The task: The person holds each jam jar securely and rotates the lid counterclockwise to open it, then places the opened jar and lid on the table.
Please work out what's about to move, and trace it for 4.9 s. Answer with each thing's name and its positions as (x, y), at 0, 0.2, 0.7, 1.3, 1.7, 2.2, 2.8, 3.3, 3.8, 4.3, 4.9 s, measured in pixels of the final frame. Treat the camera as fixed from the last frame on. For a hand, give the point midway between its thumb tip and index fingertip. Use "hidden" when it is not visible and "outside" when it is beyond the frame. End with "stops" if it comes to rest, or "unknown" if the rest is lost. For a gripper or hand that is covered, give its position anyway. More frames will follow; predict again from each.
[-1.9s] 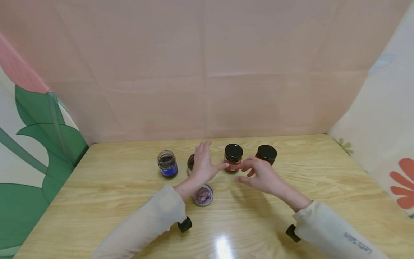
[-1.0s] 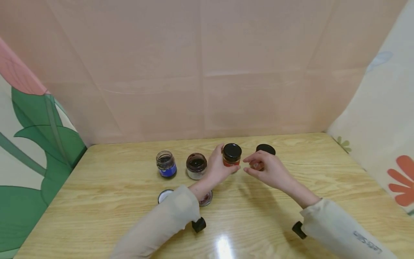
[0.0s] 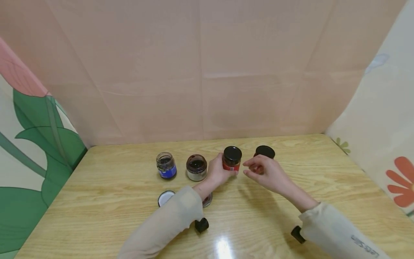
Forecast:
small glass jam jar with orange-red label: (231, 163) (233, 165) (235, 170) (231, 172) (230, 174) (228, 176) (228, 176) (227, 175) (224, 175) (224, 175) (226, 168)
small black jar lid with white inside: (232, 154) (234, 156) (241, 160) (242, 161) (241, 163) (239, 164) (241, 166) (239, 165) (237, 166) (237, 166) (241, 158)
left hand: (241, 164) (243, 167) (247, 172) (244, 173) (243, 176) (241, 177) (241, 178) (239, 177) (237, 177) (236, 175) (235, 170)
right hand: (253, 169) (253, 165) (251, 162) (249, 163) (247, 163) (247, 165) (247, 166) (245, 159) (242, 165) (242, 166) (247, 156)

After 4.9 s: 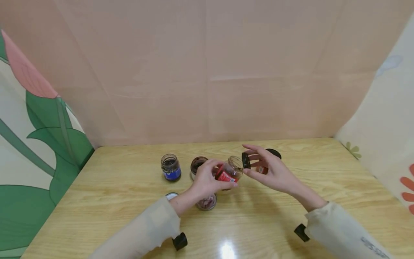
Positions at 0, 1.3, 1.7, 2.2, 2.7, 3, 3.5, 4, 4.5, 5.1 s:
small glass jam jar with orange-red label: (230, 171) (228, 157) (231, 156) (231, 154) (231, 157) (231, 159) stops
small black jar lid with white inside: (246, 161) (250, 172) (251, 177) (249, 180) (246, 187) (242, 192) (237, 194) stops
left hand: (240, 173) (238, 159) (240, 158) (241, 157) (241, 160) (241, 163) (241, 164) (241, 166) (240, 165) (239, 159)
right hand: (252, 159) (255, 172) (255, 178) (252, 183) (249, 189) (246, 193) (243, 196) stops

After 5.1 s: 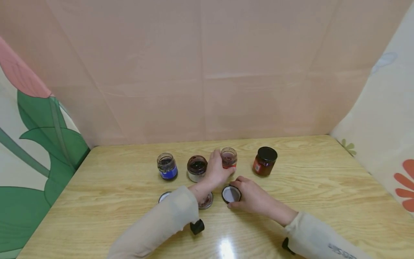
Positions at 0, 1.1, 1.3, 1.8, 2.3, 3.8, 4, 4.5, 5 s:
dark red jam jar with crimson label: (263, 165) (263, 165) (263, 165) (263, 165) (265, 164) (262, 167) (262, 167) (267, 169) (269, 172)
wide black jar lid with white inside: (267, 154) (267, 154) (267, 154) (267, 154) (267, 155) (265, 156) (265, 157) (271, 160) (278, 162)
left hand: (235, 158) (248, 147) (253, 146) (265, 153) (270, 154) (272, 168) (271, 168) (276, 173) (279, 176)
right hand: (237, 195) (266, 175) (275, 166) (283, 159) (285, 160) (275, 157) (275, 156) (283, 155) (284, 158)

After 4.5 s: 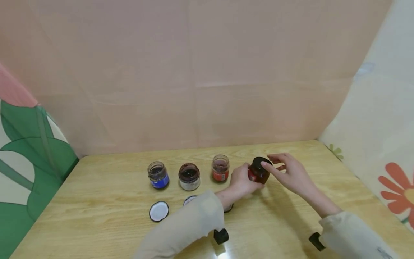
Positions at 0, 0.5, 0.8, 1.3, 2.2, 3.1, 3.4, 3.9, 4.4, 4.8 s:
dark red jam jar with crimson label: (257, 175) (259, 178) (257, 180) (252, 182) (248, 180) (248, 181) (248, 180) (248, 178) (252, 175) (253, 173)
wide black jar lid with white inside: (262, 165) (268, 167) (268, 170) (264, 172) (262, 172) (261, 173) (262, 172) (263, 168) (275, 172) (278, 181)
left hand: (267, 178) (270, 182) (267, 185) (263, 186) (260, 185) (258, 185) (258, 183) (258, 182) (260, 178) (262, 177)
right hand: (273, 160) (274, 164) (273, 168) (270, 172) (266, 171) (265, 171) (265, 172) (268, 167) (282, 171) (283, 179)

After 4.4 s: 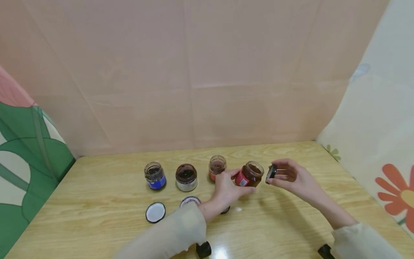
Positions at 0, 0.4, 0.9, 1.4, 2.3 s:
wide black jar lid with white inside: (272, 173) (275, 182) (273, 197) (265, 203) (252, 200)
right hand: (279, 172) (280, 180) (276, 198) (269, 204) (257, 204)

